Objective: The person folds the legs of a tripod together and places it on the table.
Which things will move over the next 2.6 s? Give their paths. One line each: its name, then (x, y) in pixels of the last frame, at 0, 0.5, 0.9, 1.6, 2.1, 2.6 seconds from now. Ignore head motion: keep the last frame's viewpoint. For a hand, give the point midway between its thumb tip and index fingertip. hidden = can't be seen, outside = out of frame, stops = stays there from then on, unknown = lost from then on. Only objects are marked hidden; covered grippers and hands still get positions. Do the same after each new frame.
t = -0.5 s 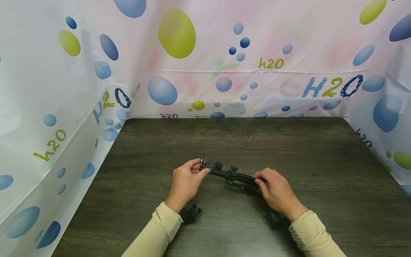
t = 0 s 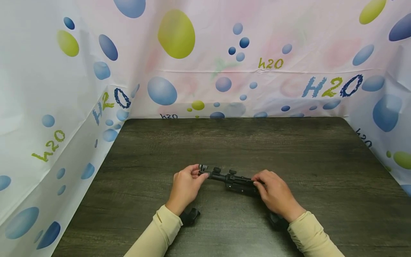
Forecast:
left hand: (203, 171) (203, 174) (203, 178) (203, 183) stops

